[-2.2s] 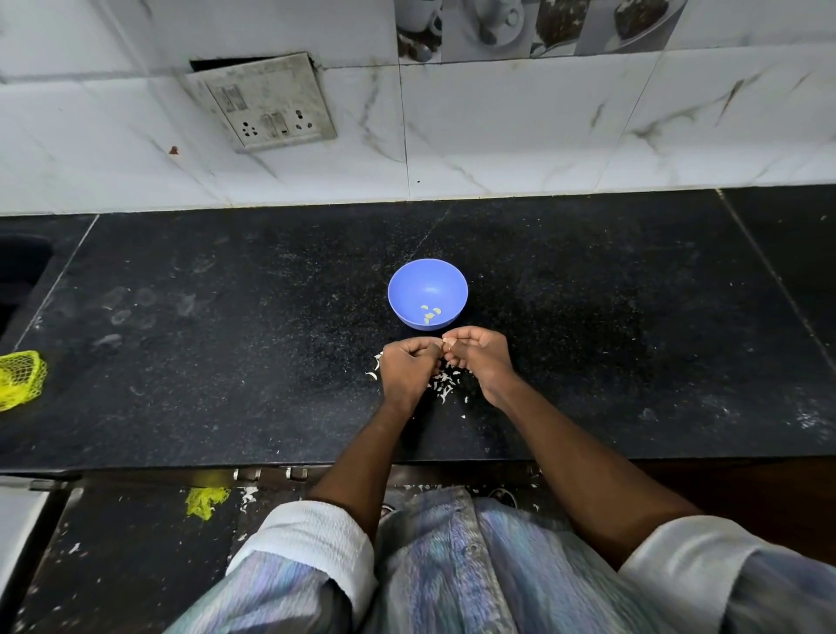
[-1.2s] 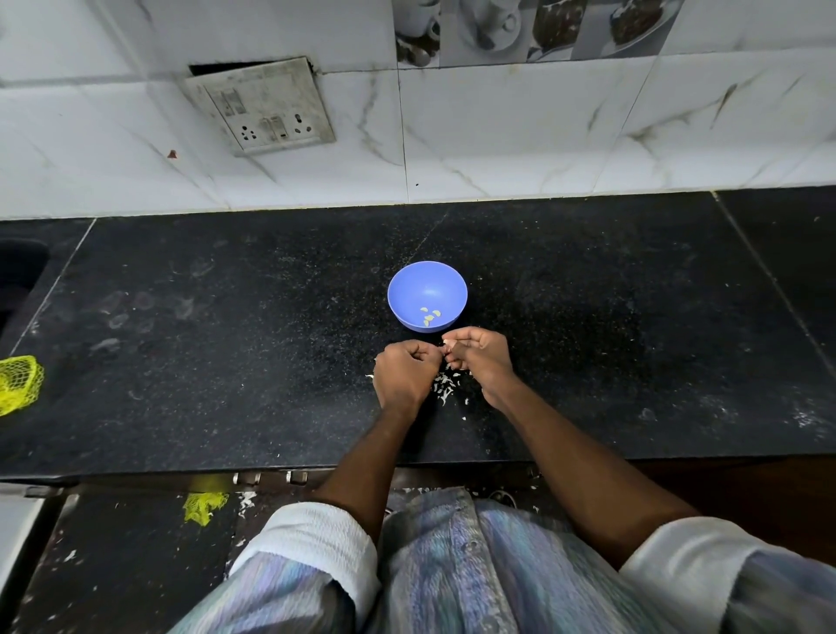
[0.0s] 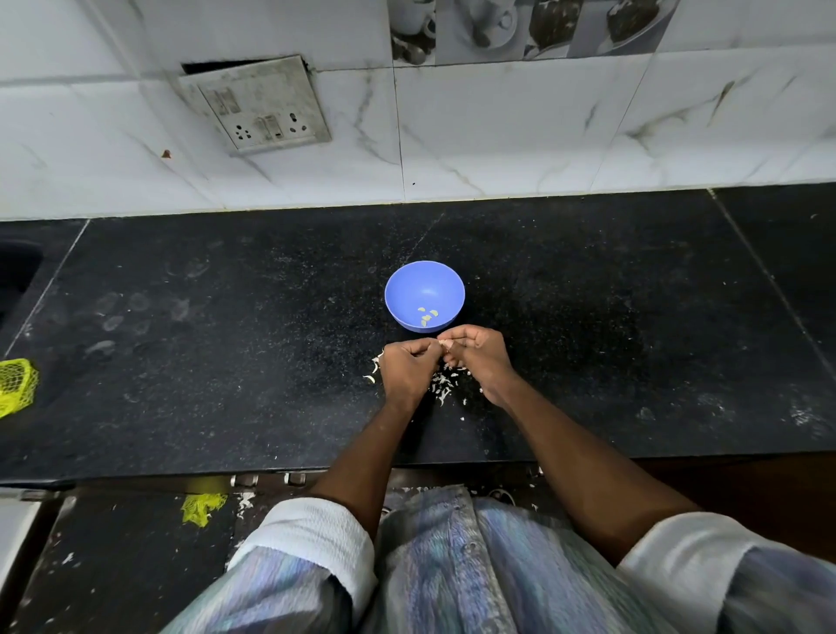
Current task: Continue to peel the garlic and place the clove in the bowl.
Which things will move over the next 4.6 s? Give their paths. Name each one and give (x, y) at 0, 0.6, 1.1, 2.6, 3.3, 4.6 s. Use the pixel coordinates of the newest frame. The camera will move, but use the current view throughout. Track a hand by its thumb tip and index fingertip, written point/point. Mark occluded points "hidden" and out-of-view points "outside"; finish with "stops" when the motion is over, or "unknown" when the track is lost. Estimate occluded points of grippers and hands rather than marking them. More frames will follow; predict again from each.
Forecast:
left hand: (439, 347)/(446, 355) (440, 347)/(440, 359) (438, 346)/(435, 364) (445, 353)/(443, 348) (443, 354)/(441, 355) (416, 339)/(421, 355)

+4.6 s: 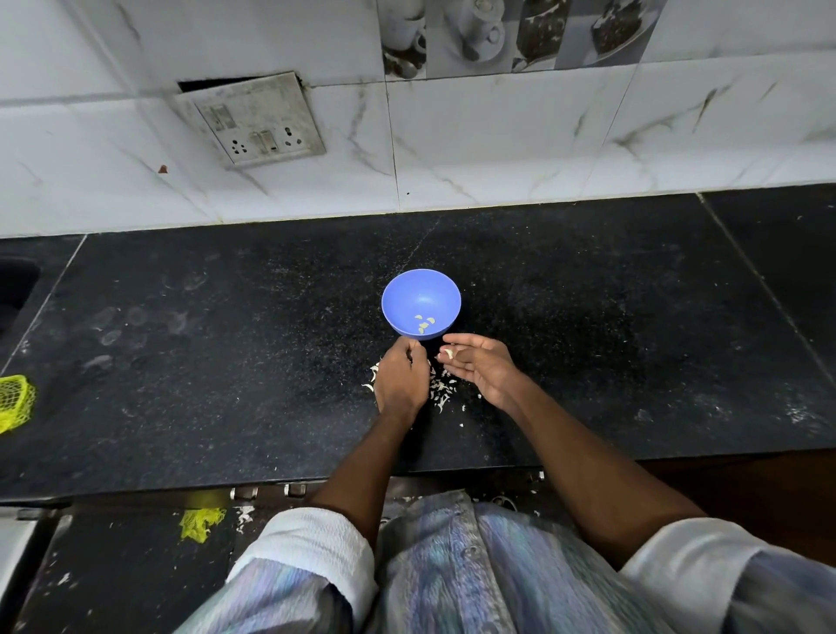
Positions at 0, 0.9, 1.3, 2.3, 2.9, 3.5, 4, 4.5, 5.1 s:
left hand: (413, 346)/(419, 362) (439, 358)/(441, 365) (440, 361)/(436, 379) (440, 361)/(435, 357) (442, 358)/(448, 361) (438, 357)/(447, 353) (440, 360)/(438, 372) (437, 364)/(431, 372) (433, 362)/(440, 360)

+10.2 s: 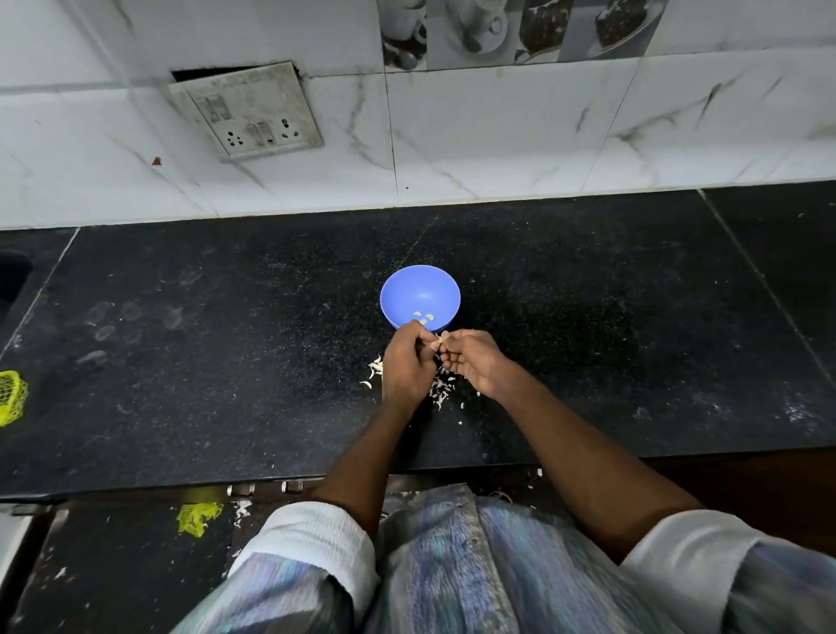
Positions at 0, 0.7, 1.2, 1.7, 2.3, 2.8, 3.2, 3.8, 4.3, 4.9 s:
small white garlic clove: (440, 341) (440, 342) (445, 354) (438, 347) (442, 359) (445, 351) stops
left hand: (424, 349)/(430, 345) (427, 350)/(435, 348) (426, 354)/(433, 346) (437, 353)/(438, 342) (438, 363)/(436, 342) (437, 359)/(441, 358) (439, 359)/(440, 359) (441, 358)/(434, 367) (437, 354)/(444, 354) (442, 356)/(436, 365)
right hand: (443, 342)/(438, 345) (449, 342)/(445, 347) (451, 341)/(451, 359) (442, 342)/(439, 347) (447, 363)/(444, 359) (447, 354)/(444, 348) stops

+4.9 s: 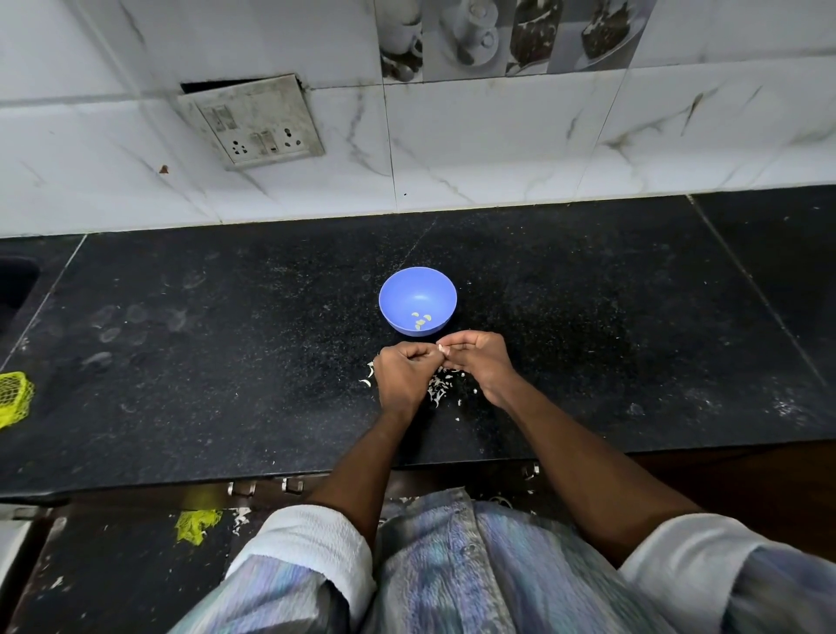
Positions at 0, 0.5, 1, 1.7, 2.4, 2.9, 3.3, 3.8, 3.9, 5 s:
left hand: (439, 352)/(434, 361) (436, 349)/(439, 350) (437, 348)/(442, 348) (435, 344)/(440, 345) (430, 342)/(437, 345) (435, 346)/(437, 348) (435, 350)/(433, 356) (434, 348)/(435, 352) (433, 348)/(435, 351) (447, 352)/(437, 341)
right hand: (442, 353)/(441, 348) (442, 349)/(440, 343) (444, 350)/(441, 342) (443, 346)/(442, 339) (442, 342)/(441, 337) (443, 345)/(442, 342) (440, 347)/(437, 343) (441, 347)/(439, 343) (442, 349)/(439, 342) (450, 338)/(451, 345)

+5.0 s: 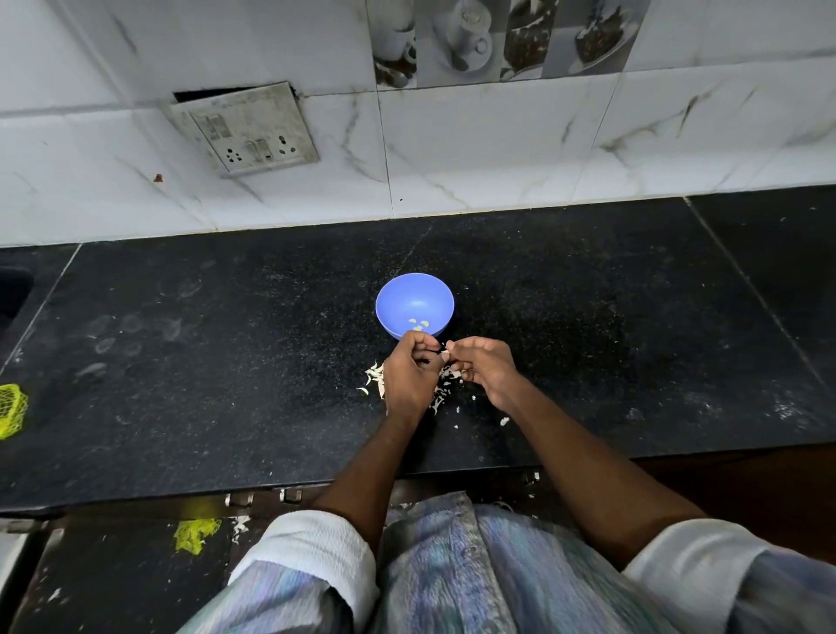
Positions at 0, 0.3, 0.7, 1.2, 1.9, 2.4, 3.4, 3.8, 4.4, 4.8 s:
small white garlic clove: (445, 354) (449, 350) (433, 350) (410, 330) stops
small white garlic clove: hidden hidden hidden hidden hidden (374, 370) (384, 368) (409, 363) (420, 344) (421, 349)
left hand: (445, 359)/(434, 349) (435, 361)/(430, 355) (418, 356)/(421, 349) (402, 349)/(405, 353) (351, 386)/(359, 365) (356, 372)/(367, 367) (385, 369)/(387, 371) (404, 369)/(409, 355) (420, 346)/(404, 333) (420, 352)/(413, 330)
right hand: (447, 345)/(448, 352) (450, 350)/(452, 344) (442, 353)/(438, 351) (432, 316)/(437, 333) (383, 383)/(375, 378) (394, 381)/(379, 379) (397, 382)/(390, 378) (419, 368)/(417, 364) (431, 352)/(425, 343) (425, 344)/(424, 345)

